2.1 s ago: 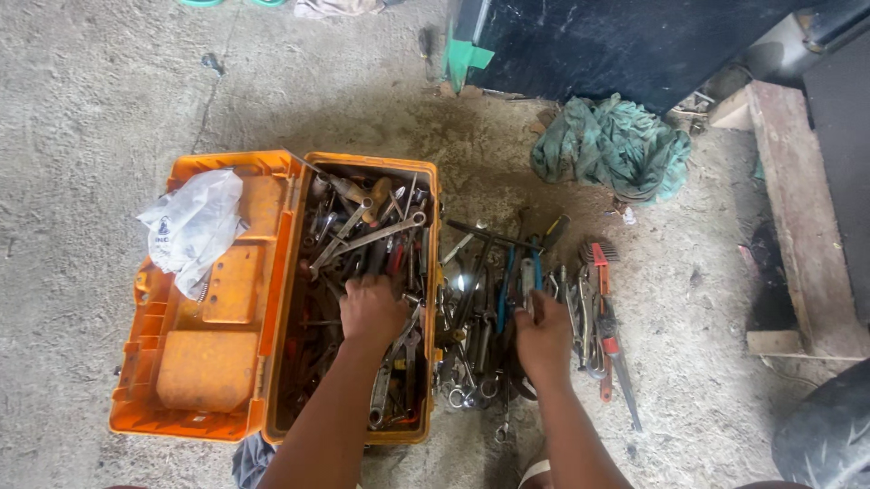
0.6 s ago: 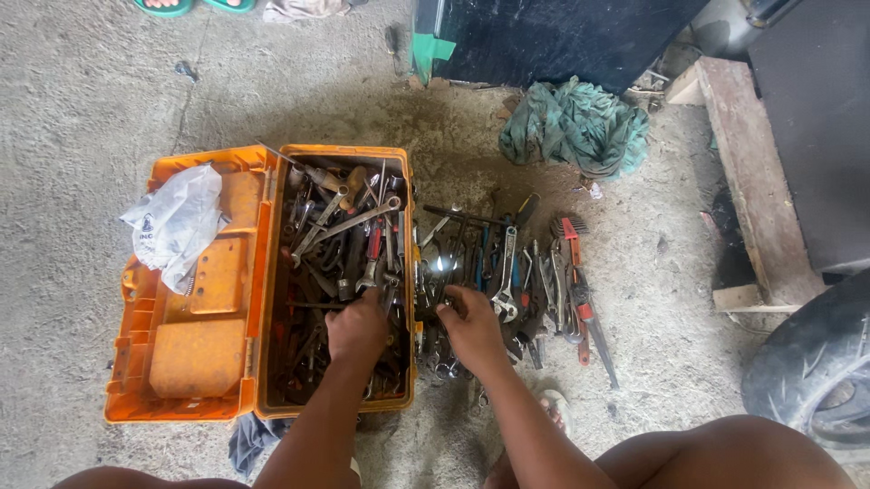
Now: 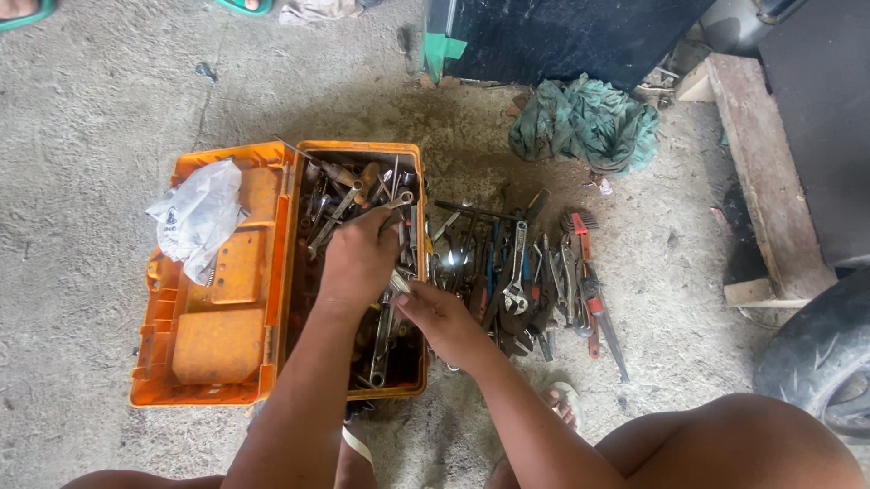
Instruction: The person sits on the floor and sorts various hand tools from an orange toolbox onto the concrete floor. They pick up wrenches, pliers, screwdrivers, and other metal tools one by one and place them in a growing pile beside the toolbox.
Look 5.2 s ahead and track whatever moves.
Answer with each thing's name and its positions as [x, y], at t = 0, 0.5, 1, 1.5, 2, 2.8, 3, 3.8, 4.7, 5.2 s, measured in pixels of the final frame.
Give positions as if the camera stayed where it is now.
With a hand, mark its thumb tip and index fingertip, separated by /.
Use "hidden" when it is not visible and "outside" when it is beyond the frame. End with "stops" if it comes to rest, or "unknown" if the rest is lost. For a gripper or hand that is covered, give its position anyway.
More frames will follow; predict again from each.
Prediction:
silver combination wrench: [397, 281] [493, 286] [503, 259] [490, 260] [506, 257] [452, 315] [452, 315] hidden hidden hidden
yellow and black screwdriver: hidden [361, 329] [361, 329] [361, 329] [361, 329] [361, 329] [361, 329] [355, 336] [457, 308] [457, 308]
left hand: [392, 228]/[393, 220] [459, 252]/[451, 245] [489, 334]/[481, 348] [465, 319]/[466, 313] [452, 277]/[455, 295] [425, 282]/[421, 279] [332, 286]/[320, 275] [368, 308]/[349, 320] [409, 320]/[376, 313] [390, 286]/[379, 303]
right hand: [401, 298]/[399, 282] [496, 310]/[487, 298] [502, 268]/[498, 248] [484, 274]/[496, 251] [498, 268]/[505, 249] [471, 300]/[465, 304] [454, 340]/[450, 344] [432, 291]/[427, 293] [469, 286]/[474, 274] [454, 280]/[453, 272]

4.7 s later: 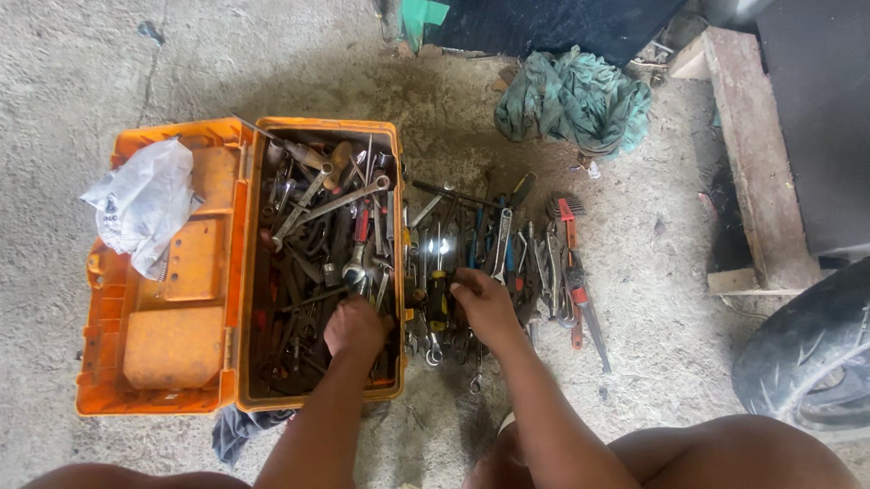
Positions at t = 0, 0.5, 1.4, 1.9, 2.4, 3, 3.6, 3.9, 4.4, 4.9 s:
second yellow and black screwdriver: hidden [351, 301] [457, 279] [454, 275] stops
wooden-handled tool: [314, 158] [314, 158] [314, 158] [330, 150] [309, 164] [459, 201] stops
long combination wrench: [341, 202] [341, 202] [341, 202] [341, 202] [341, 202] [341, 202] [348, 211] [299, 153] [467, 242] [466, 247]
short combination wrench: [302, 206] [302, 206] [302, 206] [302, 206] [302, 206] [302, 206] [318, 215] [289, 165] [449, 244] [438, 257]
left hand: [393, 322]/[358, 315] [371, 289]/[361, 305] [455, 300]/[447, 278] [338, 178]/[337, 164] [316, 174]/[307, 166] [415, 223]/[395, 194] [338, 221]/[327, 226] [314, 168]/[309, 189] [464, 258]/[464, 281] [322, 231]/[298, 200]
right hand: [456, 288]/[461, 273] [440, 283]/[438, 273] [461, 281]/[471, 268] [452, 271]/[455, 260] [452, 273]/[452, 264] [459, 296]/[459, 286] [448, 284]/[449, 275] [436, 277]/[439, 269] [464, 274]/[456, 257] [464, 278]/[469, 263]

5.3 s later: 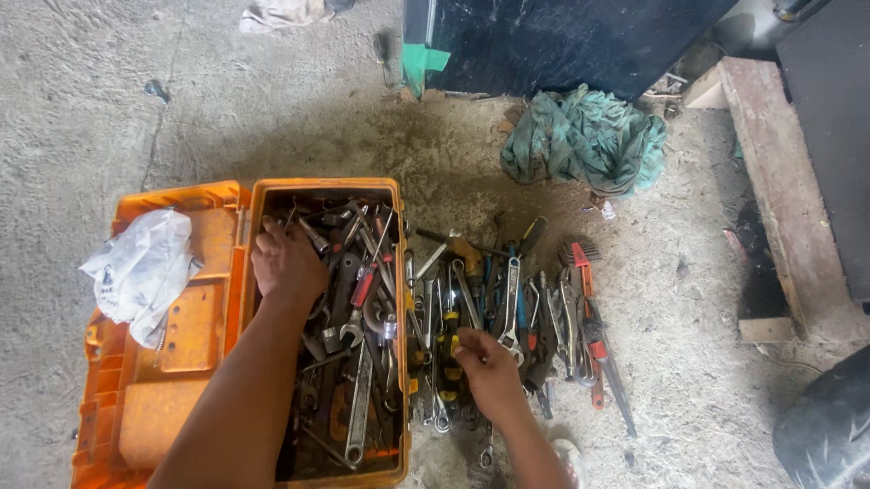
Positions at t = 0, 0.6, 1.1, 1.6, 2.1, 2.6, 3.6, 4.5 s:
dark metal socket: hidden hidden hidden hidden hidden hidden [458, 237] [458, 195]
left hand: [308, 252]/[283, 222] [314, 269]/[309, 252] [402, 302]/[404, 293] [390, 339]/[384, 325] [342, 346]/[316, 335] [331, 349]/[305, 348] [414, 258]/[405, 246] [337, 242]/[332, 230]
right hand: [460, 349]/[462, 332] [451, 347]/[451, 332] [416, 341]/[413, 311] [427, 332]/[436, 308] [332, 281]/[339, 258] [328, 306]/[333, 272] [460, 255]/[461, 244] [450, 198]/[456, 182]

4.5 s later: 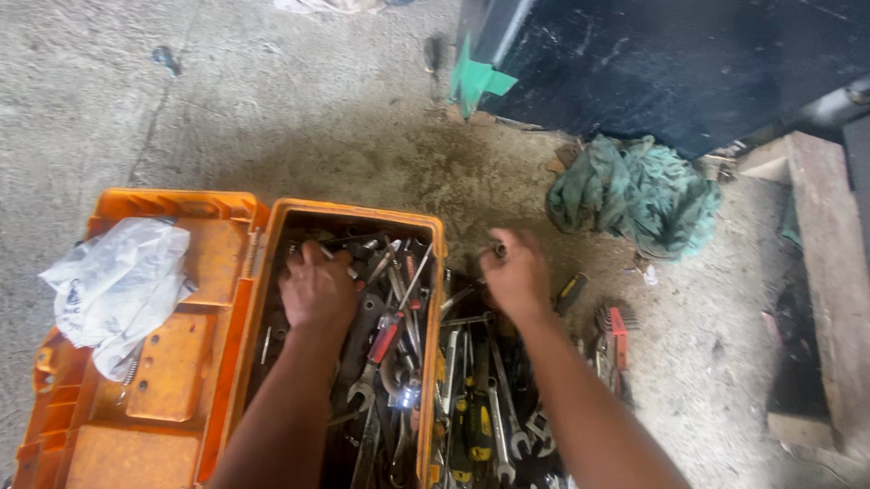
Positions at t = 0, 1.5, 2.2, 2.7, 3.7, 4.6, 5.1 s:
steel socket: [324, 255] [399, 296] [525, 249] [516, 256] stops
shiny chrome socket: hidden hidden hidden hidden [355, 241] [517, 234] [511, 247]
left hand: [347, 284]/[343, 267] [395, 306]/[381, 296] [447, 319]/[450, 276] [441, 317]/[444, 272] [350, 284]/[336, 265] [374, 288]/[364, 268] [378, 287]/[379, 278]
right hand: [488, 254]/[496, 234] [408, 320]/[394, 280] [516, 258]/[526, 244] [508, 251]/[516, 231] [355, 247]/[369, 230] [516, 246]/[521, 236] [391, 337]/[395, 287]

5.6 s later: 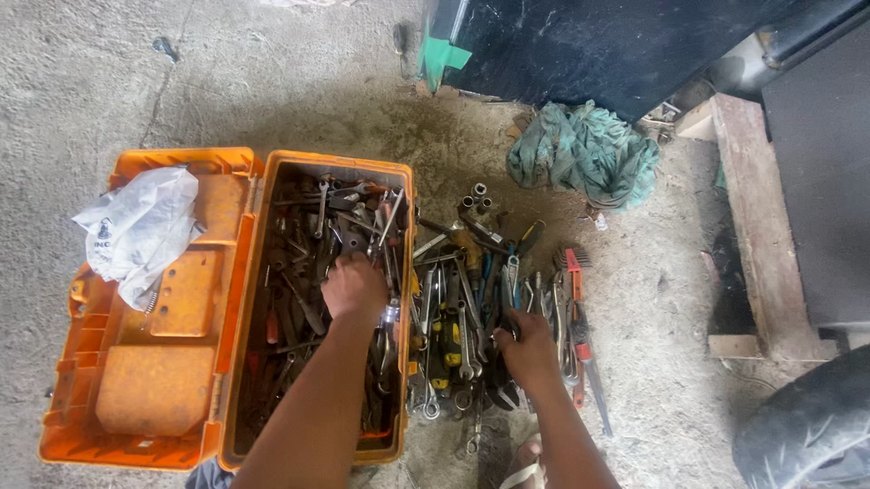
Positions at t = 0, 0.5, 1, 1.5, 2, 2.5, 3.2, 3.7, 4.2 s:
red-handled screwdriver: [375, 255] [485, 282] [493, 333] stops
large adjustable wrench: [357, 380] [357, 380] [357, 380] [357, 380] [356, 361] [358, 346] [462, 309] [468, 346] [455, 357]
curved rusty metal tool: [379, 297] [379, 297] [370, 303] [472, 334] [426, 462] [403, 448] stops
left hand: [377, 270]/[357, 264] [465, 323]/[450, 319] [379, 307]/[366, 315] [480, 413]/[456, 393] [364, 397]/[346, 394] [360, 373]/[339, 378] [434, 425]/[425, 419] [368, 344]/[355, 325] [373, 332]/[362, 330]
right hand: [499, 330]/[513, 308] [465, 294]/[461, 292] [486, 339]/[496, 326] [471, 343]/[450, 345] [424, 446]/[418, 462] [436, 400]/[431, 384] [430, 370]/[448, 337] [460, 397]/[477, 351] [443, 367]/[443, 348]

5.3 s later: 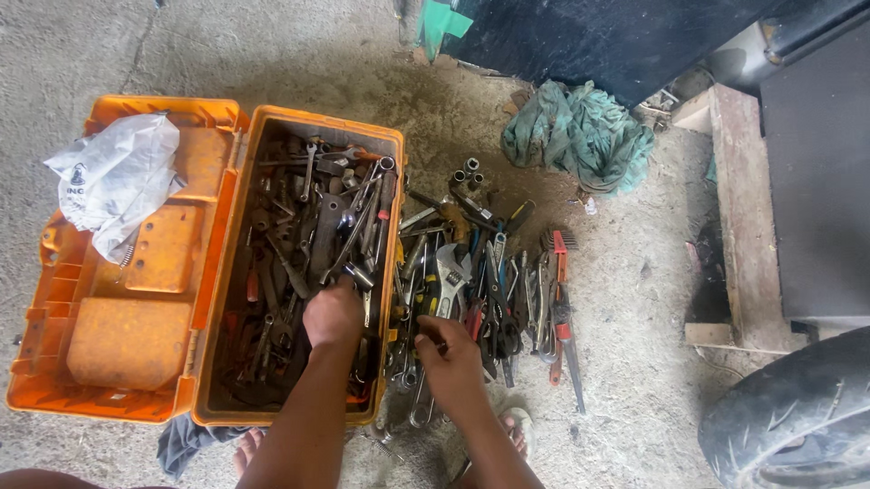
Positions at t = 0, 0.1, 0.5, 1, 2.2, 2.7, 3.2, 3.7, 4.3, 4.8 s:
small steel socket: [340, 283] [341, 281] [393, 267] [499, 170] [489, 169] stops
dull steel combination wrench: [349, 242] [349, 242] [349, 242] [349, 242] [349, 242] [349, 242] [359, 233] [367, 222] [381, 219] [530, 298]
left hand: [349, 289]/[346, 291] [347, 287]/[344, 293] [398, 266]/[390, 265] [414, 272]/[407, 212] [343, 190]/[337, 196] [406, 284]/[399, 275] [355, 280]/[338, 252] [358, 267]/[347, 261] [383, 272]/[369, 284] [348, 284]/[310, 261]
right hand: [422, 338]/[420, 320] [419, 338]/[417, 320] [401, 282]/[398, 250] [489, 175]/[500, 163] [425, 269]/[424, 261] [526, 326]/[521, 319] [516, 349]/[521, 336] [509, 335]/[510, 321] [442, 284]/[432, 281] [527, 325]/[533, 305]

